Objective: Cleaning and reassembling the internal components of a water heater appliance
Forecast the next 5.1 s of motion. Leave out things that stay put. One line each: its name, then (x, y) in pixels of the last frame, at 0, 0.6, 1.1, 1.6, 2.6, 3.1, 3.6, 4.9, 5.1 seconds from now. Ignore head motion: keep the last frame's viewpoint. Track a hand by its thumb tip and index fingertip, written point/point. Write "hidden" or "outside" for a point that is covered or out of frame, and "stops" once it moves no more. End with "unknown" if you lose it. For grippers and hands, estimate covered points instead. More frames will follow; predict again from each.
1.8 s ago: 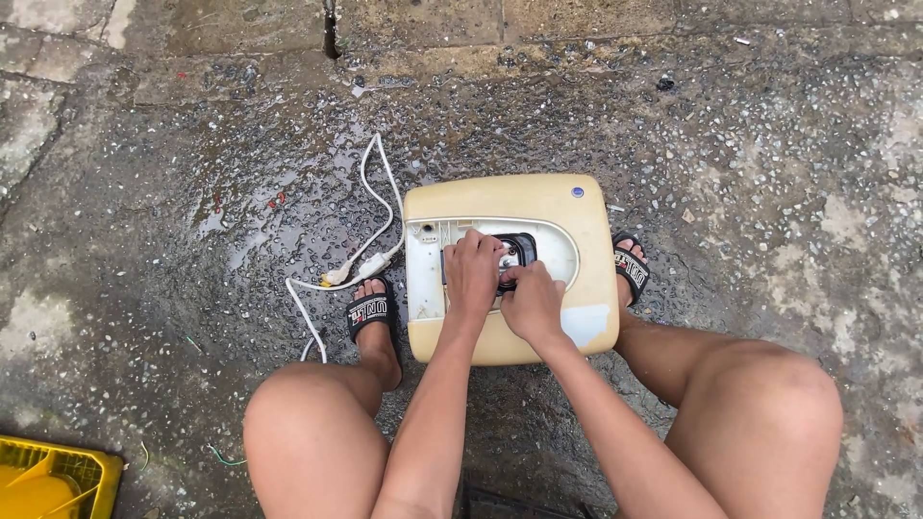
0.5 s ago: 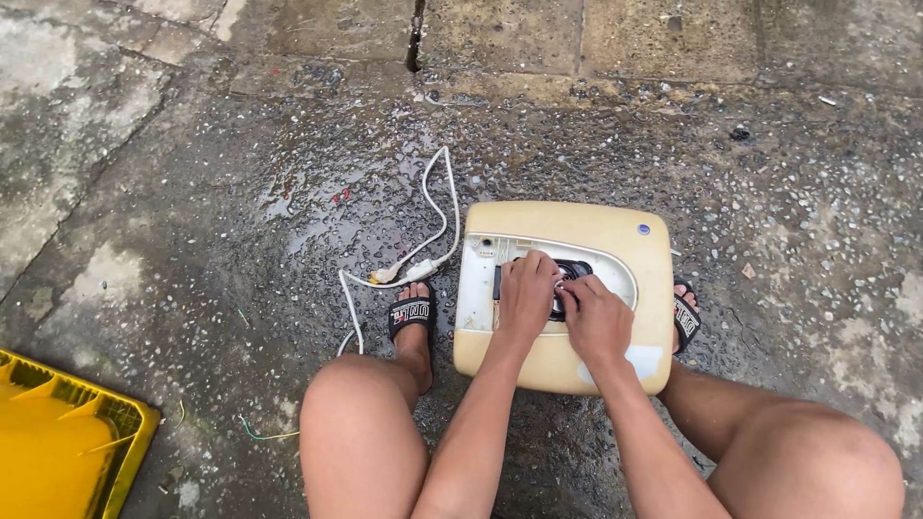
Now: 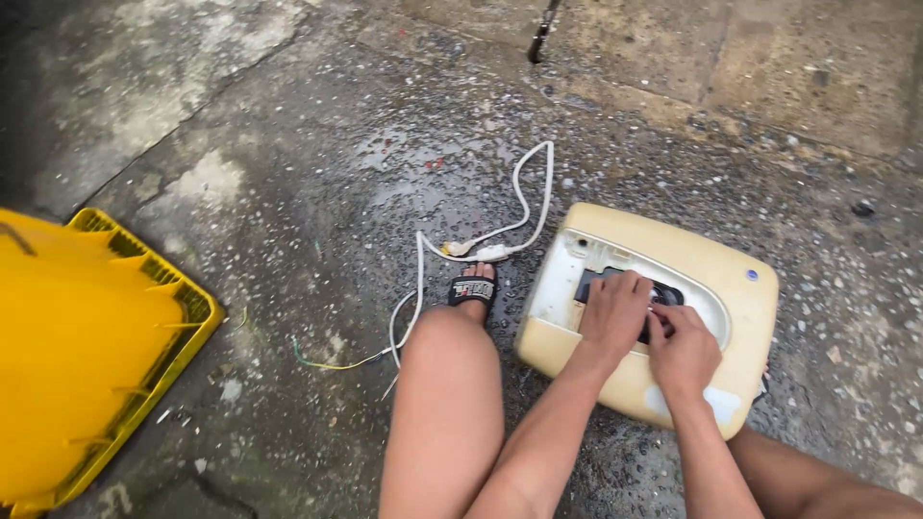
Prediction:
grey plastic cover panel: hidden outside outside outside (762, 462) (798, 465) stops
brass-coloured metal clamp bracket: hidden hidden outside outside outside outside (738, 467) (621, 316) (623, 319)
left hand: (644, 294)/(643, 292) (585, 273)/(588, 271) (600, 276)/(604, 275) (598, 285)/(603, 283) (612, 297)/(618, 291) (612, 292)/(617, 286) (613, 299)/(614, 295) (630, 302)/(630, 301) (632, 304)/(631, 301)
right hand: (651, 316)/(652, 310) outside outside outside (753, 412)/(744, 412) (743, 453)/(754, 445) (795, 487)/(792, 485) (658, 325)/(655, 318) (660, 334)/(657, 327)

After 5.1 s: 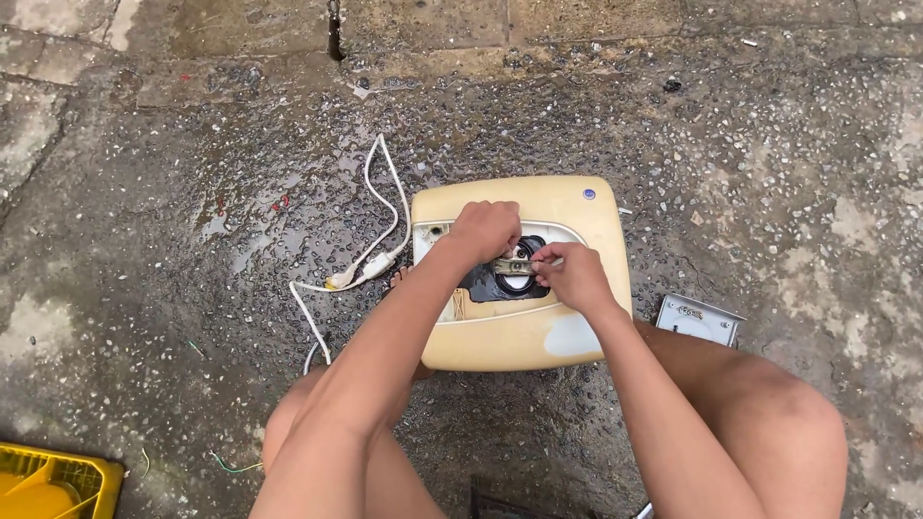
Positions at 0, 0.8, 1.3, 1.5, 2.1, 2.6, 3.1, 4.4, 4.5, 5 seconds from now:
brass-coloured metal clamp bracket: (513, 267) (514, 260) (479, 261) (469, 267) (460, 283) (462, 283) stops
left hand: (507, 253)/(504, 251) (507, 252)/(501, 247) (482, 251)/(479, 249) (471, 258)/(472, 255) (475, 264)/(477, 261) (477, 267)/(482, 261) stops
right hand: (536, 271)/(533, 265) (558, 271)/(550, 251) (723, 316)/(727, 306) (676, 329)/(675, 324) (660, 314)/(658, 313) (662, 315)/(662, 318) (670, 314)/(670, 309) (667, 312)/(671, 318) stops

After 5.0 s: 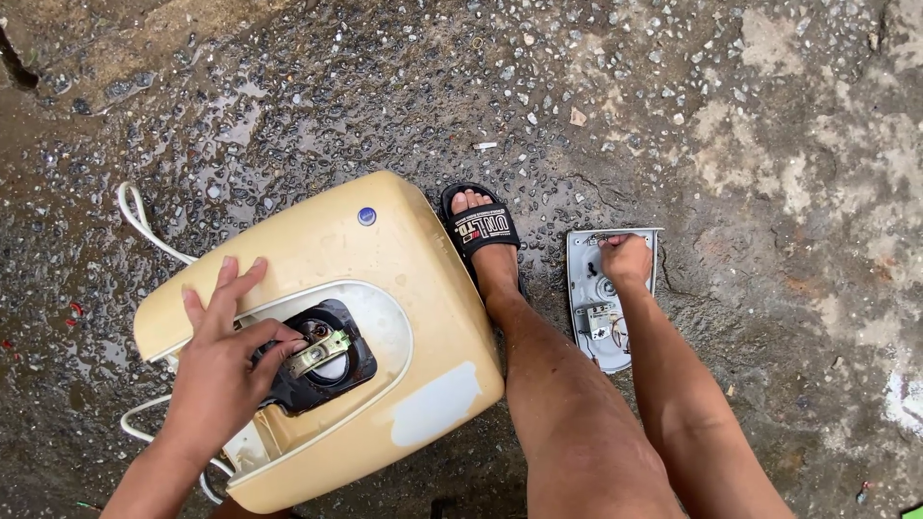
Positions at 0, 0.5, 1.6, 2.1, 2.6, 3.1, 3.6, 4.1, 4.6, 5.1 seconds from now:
brass-coloured metal clamp bracket: (319, 352) (320, 346) (341, 339) (344, 336) (342, 340) (351, 334) (348, 335) (352, 330) stops
small metal nut: hidden hidden hidden (380, 381) hidden hidden hidden (299, 369) (305, 361) (298, 369)
left hand: (290, 360)/(291, 351) (293, 350)/(292, 344) (318, 332)/(321, 326) (324, 328)/(326, 323) (306, 319)/(325, 304) (329, 320)/(334, 314) (337, 327)/(330, 321) (339, 316)/(338, 311) (329, 315)/(330, 312) (320, 303)/(333, 292)
right hand: (603, 246)/(606, 252) (605, 258)/(606, 256) (426, 338)/(416, 336) (348, 366)/(340, 364) (343, 348)/(341, 344) (348, 354)/(344, 352) (417, 349)/(417, 338) (346, 363)/(341, 356) (348, 354)/(337, 345) (338, 351)/(337, 346)

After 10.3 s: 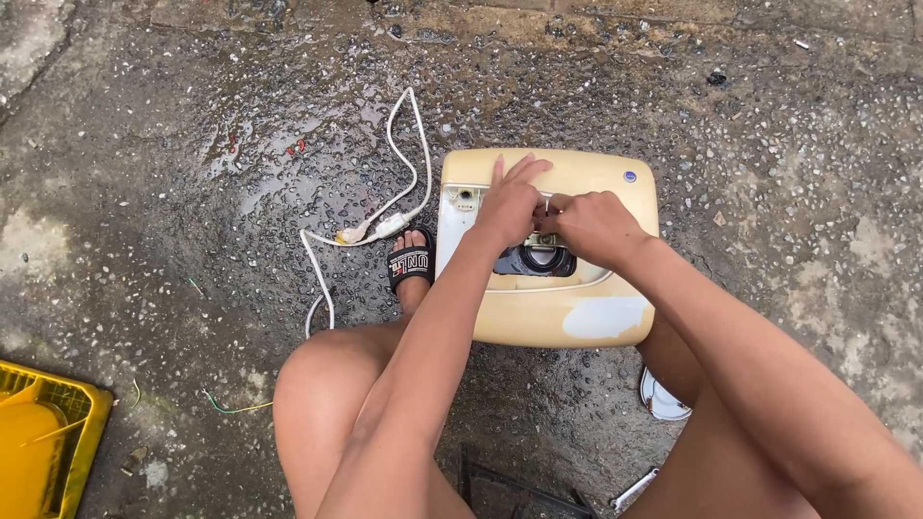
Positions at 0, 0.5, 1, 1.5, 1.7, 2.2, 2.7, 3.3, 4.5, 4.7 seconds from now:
brass-coloured metal clamp bracket: (542, 239) (541, 240) (540, 241) (540, 242) (540, 242) (539, 242) (525, 228) (507, 213) (526, 224) (526, 231)
small silver wrench: (635, 487) (635, 487) (635, 487) (635, 487) (635, 487) (635, 487) (615, 463) (599, 443) (565, 210) (539, 219)
left hand: (531, 224)/(541, 221) (532, 223)/(543, 216) (531, 223)/(542, 220) (532, 226)/(540, 221) (531, 226)/(540, 218) (531, 227)/(540, 217) (518, 238)/(511, 210) (489, 226)/(490, 208) (519, 245)/(508, 213) (520, 247)/(509, 217)
right hand: (560, 231)/(555, 235) (560, 228)/(554, 237) (563, 228)/(554, 238) (565, 227)/(557, 237) (563, 230)/(553, 241) (556, 234)/(550, 239) (873, 338)/(879, 326) (582, 451)/(591, 454) (566, 213)/(552, 203) (558, 219)/(544, 218)

